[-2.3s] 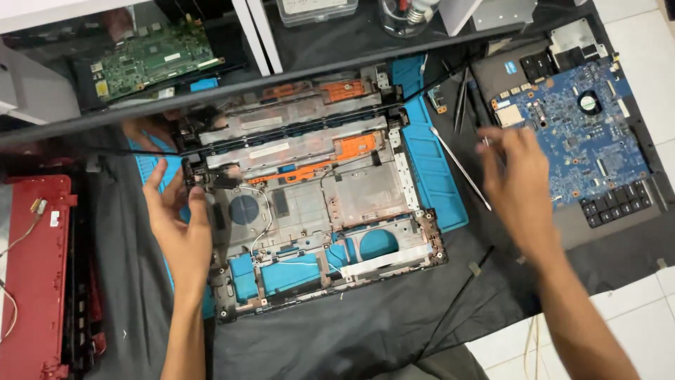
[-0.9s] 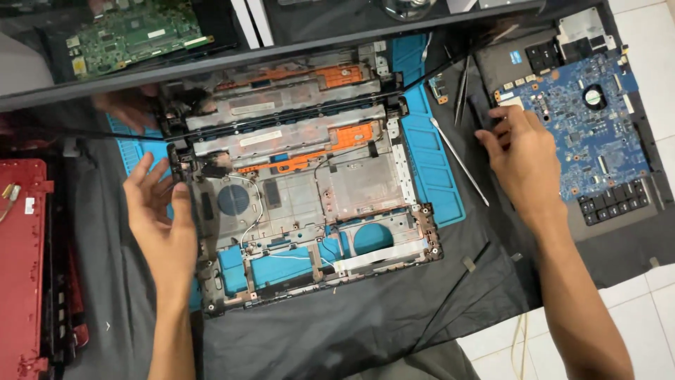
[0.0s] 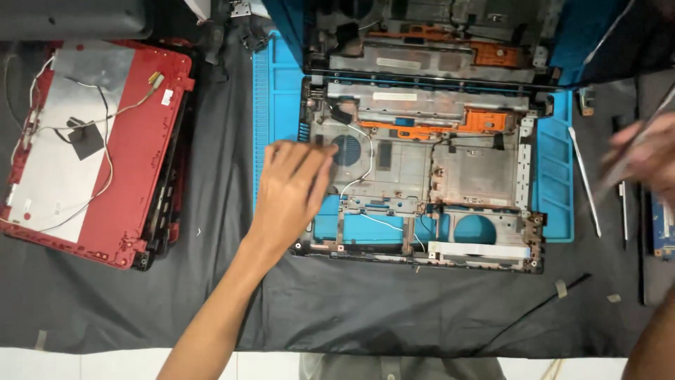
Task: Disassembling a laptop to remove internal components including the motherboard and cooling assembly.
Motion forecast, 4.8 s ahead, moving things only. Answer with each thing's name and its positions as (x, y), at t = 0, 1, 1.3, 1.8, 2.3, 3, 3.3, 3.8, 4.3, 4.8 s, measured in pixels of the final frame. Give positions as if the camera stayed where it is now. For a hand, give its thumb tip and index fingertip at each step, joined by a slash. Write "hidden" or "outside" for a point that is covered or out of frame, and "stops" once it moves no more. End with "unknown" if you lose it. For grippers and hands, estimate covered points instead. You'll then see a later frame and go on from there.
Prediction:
metal tweezers: (636, 142) (392, 220) (381, 213) (393, 199) (400, 190) (406, 184) (417, 177) (402, 186) (408, 181) (414, 168)
white antenna cable: (346, 188) (346, 188) (346, 188) (347, 179) (344, 181) (349, 174) (352, 165) (345, 158) (341, 152) (339, 154)
left hand: (325, 161)/(331, 144) (324, 161)/(323, 150) (330, 167)/(328, 157) (348, 193)/(336, 188) (346, 181)/(336, 182) (347, 176)/(337, 171) (349, 187)/(340, 176) (344, 184)/(340, 178) (349, 181)/(337, 166) (353, 185)/(344, 179)
right hand: (615, 163)/(601, 157) (401, 229)/(395, 218) (396, 225)/(409, 227) (398, 215)/(406, 210) (395, 202)/(394, 189) (394, 193)/(396, 188) (404, 184)/(410, 175) (396, 199)/(397, 186) (399, 190)/(400, 183) (404, 177)/(409, 164)

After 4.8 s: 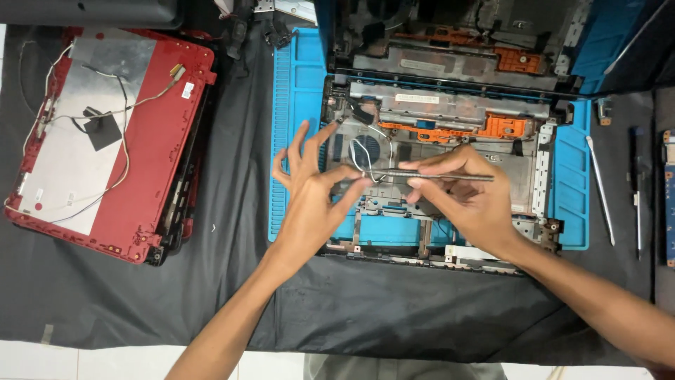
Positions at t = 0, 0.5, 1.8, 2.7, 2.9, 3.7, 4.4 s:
metal tweezers: (435, 175) (446, 151) (421, 149) (418, 146) (419, 145) (451, 148) (434, 202)
white antenna cable: (359, 158) (367, 178) (376, 181) (375, 181) (376, 181) (380, 177) (380, 178)
left hand: (370, 190)/(361, 183) (355, 214)/(329, 124) (366, 187)/(365, 181) (367, 187)/(367, 177) (367, 190)/(372, 173) (354, 193)/(373, 167) (350, 197)/(369, 177)
right hand: (423, 183)/(428, 170) (437, 164)/(437, 147) (416, 161)/(415, 144) (410, 161)/(407, 145) (411, 160)/(409, 144) (443, 161)/(444, 147) (434, 212)/(430, 203)

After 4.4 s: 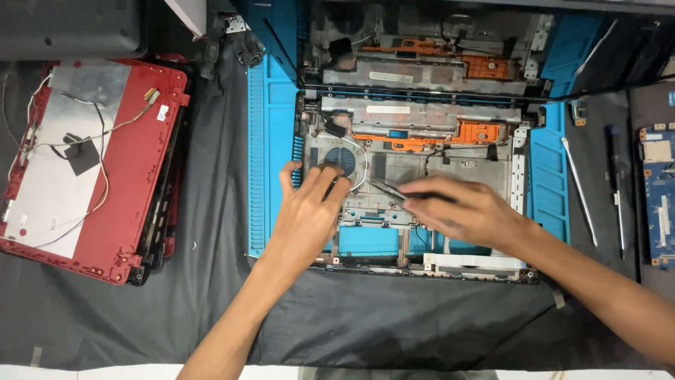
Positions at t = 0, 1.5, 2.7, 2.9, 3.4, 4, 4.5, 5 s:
metal tweezers: (413, 205) (411, 179) (402, 170) (433, 149) (381, 137) (372, 140) (374, 140) (372, 126)
white antenna cable: (359, 184) (364, 184) (333, 178) (333, 178) (333, 178) (321, 167) (321, 166) (336, 164)
left hand: (331, 204)/(348, 183) (346, 196)/(350, 184) (330, 144)/(330, 127) (316, 122)/(313, 114) (313, 118)/(306, 106) (307, 113)/(302, 103) stops
right hand: (414, 214)/(409, 206) (423, 192)/(400, 174) (422, 188)/(399, 170) (443, 165)/(433, 147) (396, 149)/(376, 126) (381, 149)/(372, 138) (375, 149)/(370, 138) (379, 136)/(371, 123)

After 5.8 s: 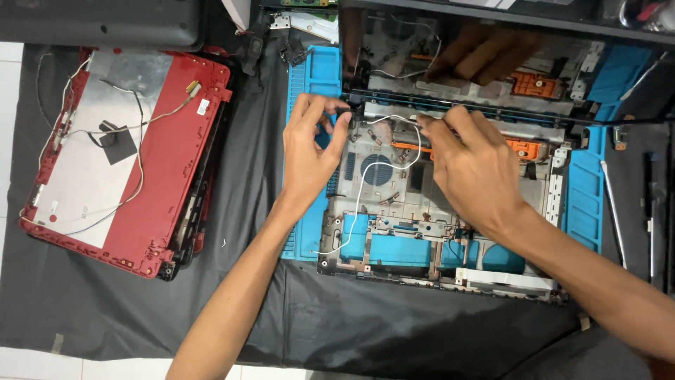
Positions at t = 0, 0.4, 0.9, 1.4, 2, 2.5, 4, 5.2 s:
metal tweezers: (418, 125) (410, 114) (399, 108) (434, 111) (504, 194) (533, 200) (519, 196) (519, 196)
blue motherboard with cooling fan: outside outside outside outside outside outside outside (480, 283)
left hand: (348, 116)/(345, 108) (347, 114)/(344, 108) (343, 113)/(340, 106) (347, 113)/(343, 107) (335, 108)/(341, 115) (474, 214)/(479, 204) outside (544, 271)/(568, 322)
right hand: (432, 140)/(424, 122) (423, 131)/(415, 113) (415, 127)/(403, 108) (443, 128)/(438, 110) (506, 206)/(501, 181) (591, 236)/(594, 221) outside (601, 264)/(586, 252)

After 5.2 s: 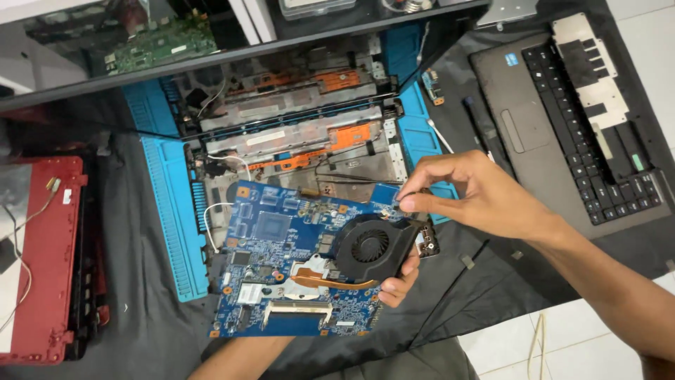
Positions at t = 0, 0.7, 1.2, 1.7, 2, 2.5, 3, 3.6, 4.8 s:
blue motherboard with cooling fan: (311, 262) (318, 253) (322, 255) (308, 271) (297, 252) (330, 267) (485, 219) (592, 131) (544, 133)
small connector cable: (402, 206) (411, 211) (421, 203) (508, 59) (479, 28) (481, 41) (481, 41) (481, 41) hidden
left hand: (374, 232)/(405, 268) (363, 232)/(398, 272) (375, 223)/(411, 266) (377, 229)/(408, 250) (366, 237)/(402, 251) (350, 227)/(398, 227) (429, 186)/(420, 159) (566, 60)/(568, 41) (314, 177)/(322, 157)
right hand: (409, 211)/(402, 205) (418, 210)/(411, 203) (436, 193)/(430, 188) (517, 56)/(510, 55) (488, 37)/(489, 29) (506, 168)/(511, 184) (587, 255)/(576, 220) (650, 201)/(654, 170) (379, 193)/(378, 180)

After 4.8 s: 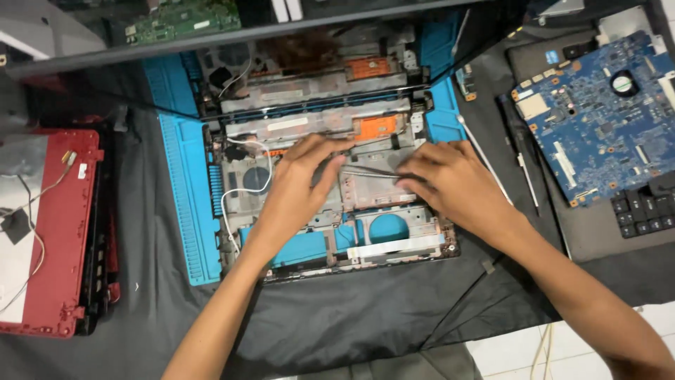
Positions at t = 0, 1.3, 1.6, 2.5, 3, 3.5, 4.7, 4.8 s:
metal tweezers: (378, 172) (367, 229) (374, 246) (375, 250) (374, 243) (379, 238) (376, 223) (374, 221)
left hand: (345, 161)/(355, 142) (321, 199)/(322, 176) (319, 207)/(323, 183) (321, 209)/(326, 183) (326, 216)/(328, 203) (331, 221)/(329, 209) (327, 209)/(320, 205) (327, 208)/(320, 205)
right hand: (408, 183)/(408, 170) (365, 231)/(362, 217) (369, 237)/(367, 229) (366, 239)/(363, 228) (364, 235)/(368, 228) (369, 233)/(376, 228) (366, 226)/(368, 211) (366, 224)/(367, 210)

